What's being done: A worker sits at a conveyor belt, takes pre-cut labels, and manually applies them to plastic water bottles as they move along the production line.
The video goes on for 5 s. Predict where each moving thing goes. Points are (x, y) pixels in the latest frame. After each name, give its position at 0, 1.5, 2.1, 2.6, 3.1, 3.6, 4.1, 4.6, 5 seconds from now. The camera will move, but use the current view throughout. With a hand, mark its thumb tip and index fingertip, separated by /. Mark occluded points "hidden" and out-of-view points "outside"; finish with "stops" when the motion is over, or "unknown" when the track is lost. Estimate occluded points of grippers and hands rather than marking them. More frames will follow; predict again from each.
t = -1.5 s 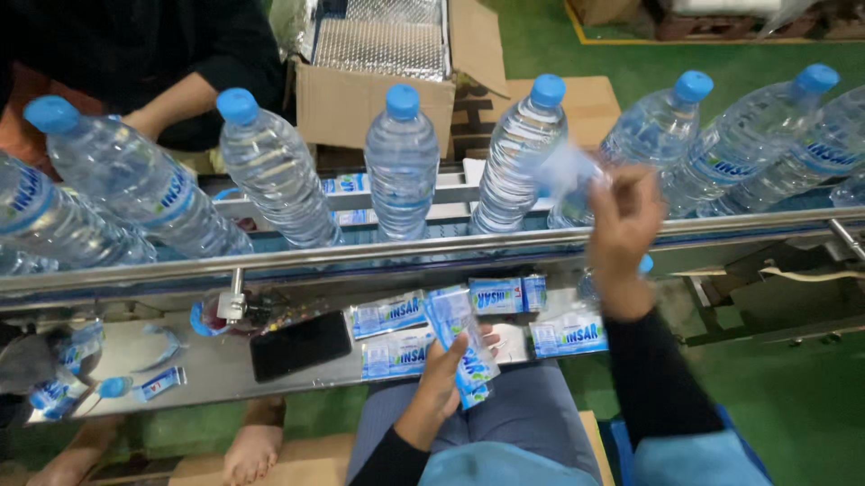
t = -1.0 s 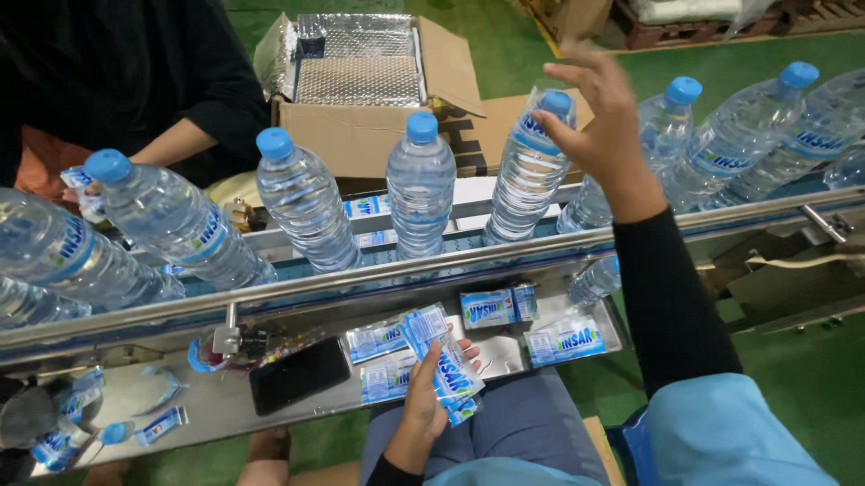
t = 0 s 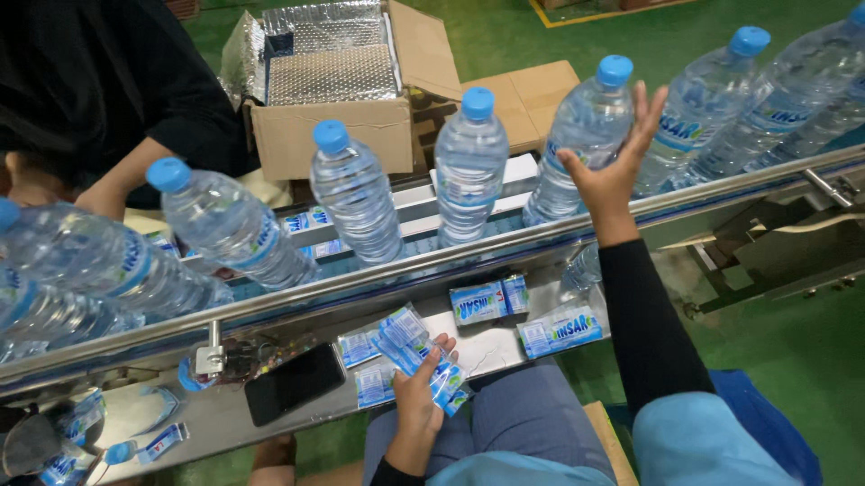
stack of blue bottle labels: (423, 359) (420, 362) (423, 366) (428, 366) (427, 363) (406, 348) (414, 351) stops
blue INSAR sleeve label: (584, 149) (664, 153) (664, 153) (664, 153) (664, 153) hidden hidden hidden hidden
blue INSAR sleeve label: hidden (461, 154) (523, 150) (540, 182) stops
blue INSAR sleeve label: hidden hidden hidden hidden (456, 287) (453, 308) (477, 312) (471, 317) (471, 317)
left hand: (439, 357)/(431, 344) (433, 358)/(438, 345) (431, 352)/(433, 352) (430, 349)/(432, 353) (412, 350)/(435, 340) (415, 341)/(422, 320) (426, 352)/(431, 329) stops
right hand: (561, 158)/(670, 100) (466, 149)/(508, 67) (511, 155)/(611, 91) (502, 279)/(568, 224) (480, 284)/(468, 281) (462, 329)/(453, 309) (456, 353)/(450, 323) (456, 354)/(448, 336) (457, 354)/(446, 337)

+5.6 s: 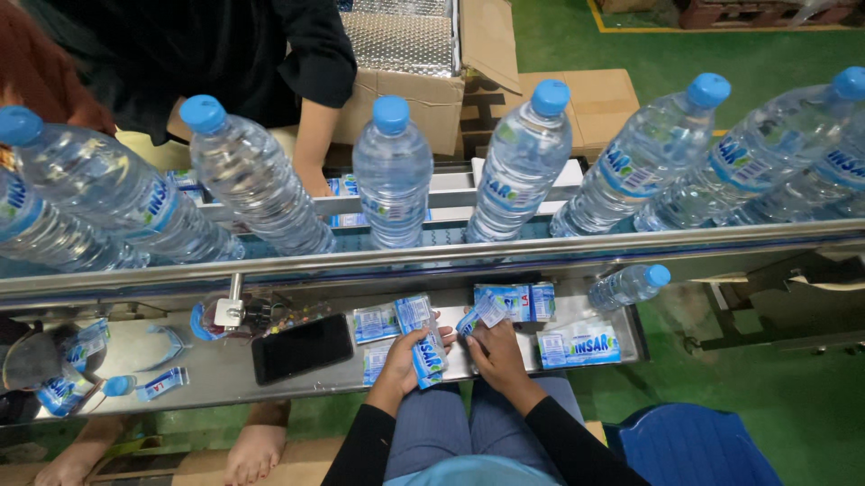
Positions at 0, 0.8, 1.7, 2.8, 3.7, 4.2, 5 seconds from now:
blue INSAR sleeve label: (484, 315) (488, 315) (491, 165) (514, 185) (600, 184) (671, 204) (671, 204)
left hand: (433, 332)/(445, 330) (431, 331)/(444, 327) (429, 330)/(440, 318) (429, 331)/(441, 317) (424, 333)/(434, 321) (432, 341)/(431, 318) (448, 336)/(441, 325)
right hand: (464, 345)/(469, 346) (466, 346)/(464, 318) (470, 219)/(464, 180) (502, 184)/(557, 95) (564, 201)/(649, 164) (455, 337)/(485, 291) (448, 350)/(444, 328)

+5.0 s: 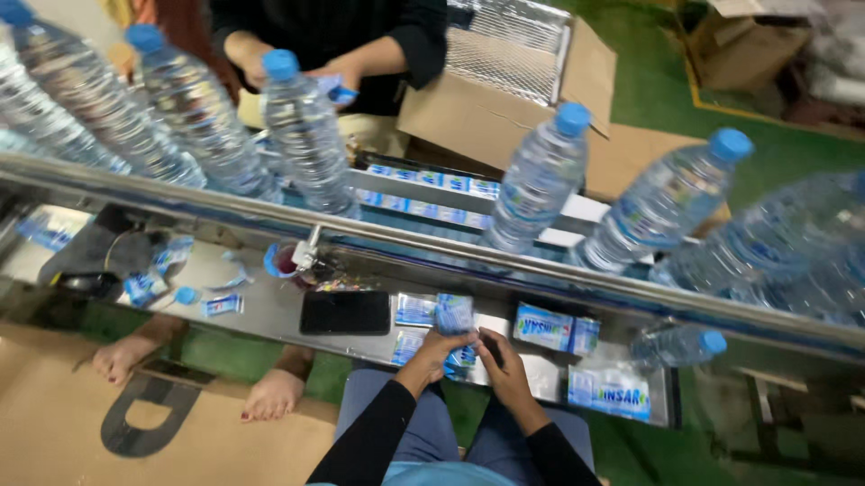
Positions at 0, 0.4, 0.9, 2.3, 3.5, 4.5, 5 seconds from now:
blue INSAR sleeve label: (454, 315) (453, 315) (464, 323) (533, 107) (594, 210) outside outside
blue INSAR sleeve label: hidden hidden hidden hidden hidden (456, 311) (497, 103)
left hand: (482, 339)/(477, 328) (484, 340)/(479, 329) (489, 350)/(488, 339) (460, 322)/(479, 327) (466, 336)/(476, 326) (447, 314)/(449, 331) (443, 314)/(475, 317)
right hand: (478, 351)/(479, 331) (481, 351)/(476, 336) (483, 356)/(482, 339) (501, 114)/(508, 93) (563, 234)/(640, 176) (482, 318)/(484, 314) (501, 120)/(504, 115)

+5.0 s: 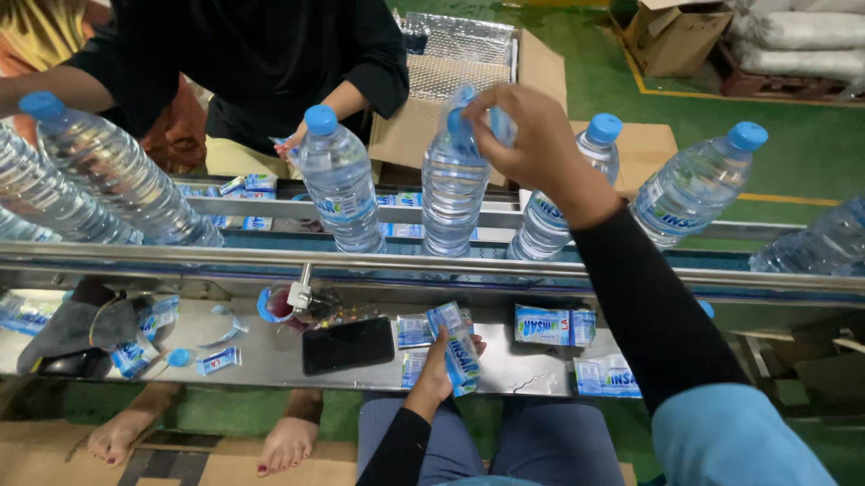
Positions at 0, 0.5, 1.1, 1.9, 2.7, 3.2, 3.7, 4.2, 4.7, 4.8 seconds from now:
blue INSAR sleeve label: (476, 121) (513, 137) (597, 153) (657, 192) (688, 207) stops
blue INSAR sleeve label: hidden hidden hidden hidden hidden hidden hidden (464, 327) (496, 313) (535, 257)
left hand: (443, 327)/(473, 325) (444, 332)/(474, 329) (447, 332)/(472, 331) (445, 332)/(468, 330) (483, 355)/(477, 338) (482, 353)/(480, 333) (484, 356)/(485, 340) (479, 347)/(467, 344) (477, 344)/(478, 337) (469, 340)/(484, 334)
right hand: (470, 133)/(472, 128) (487, 168)/(542, 81) (535, 186)/(621, 122) (580, 230)/(667, 193) (467, 372)/(484, 325) (473, 363)/(473, 345) (475, 363)/(477, 352) (476, 362)/(482, 349) (526, 310)/(527, 307) (565, 255)/(570, 259)

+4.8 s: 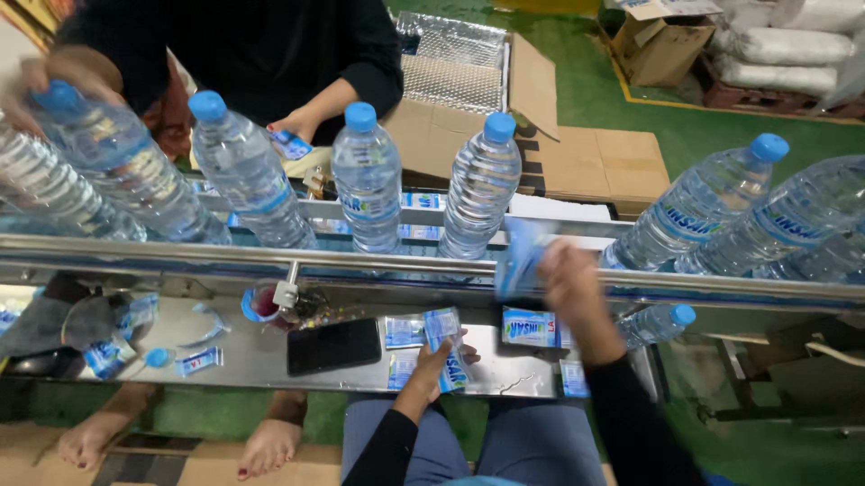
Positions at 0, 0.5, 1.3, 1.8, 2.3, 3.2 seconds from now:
stack of blue bottle labels: (447, 348) (445, 346) (441, 352) (438, 352) (435, 353) (431, 355)
blue INSAR sleeve label: (522, 259) (551, 81) (589, 161) (628, 181) (661, 192) (703, 225)
left hand: (455, 341)/(470, 335) (448, 338)/(462, 338) (441, 342)/(458, 340) (436, 343)/(453, 340) (434, 341)/(450, 339) (452, 355)/(452, 353)
right hand: (551, 257)/(556, 261) (530, 137)/(539, 127) (563, 174)/(643, 103) (598, 179)/(736, 136) (634, 176)/(792, 147) (485, 341)/(525, 304)

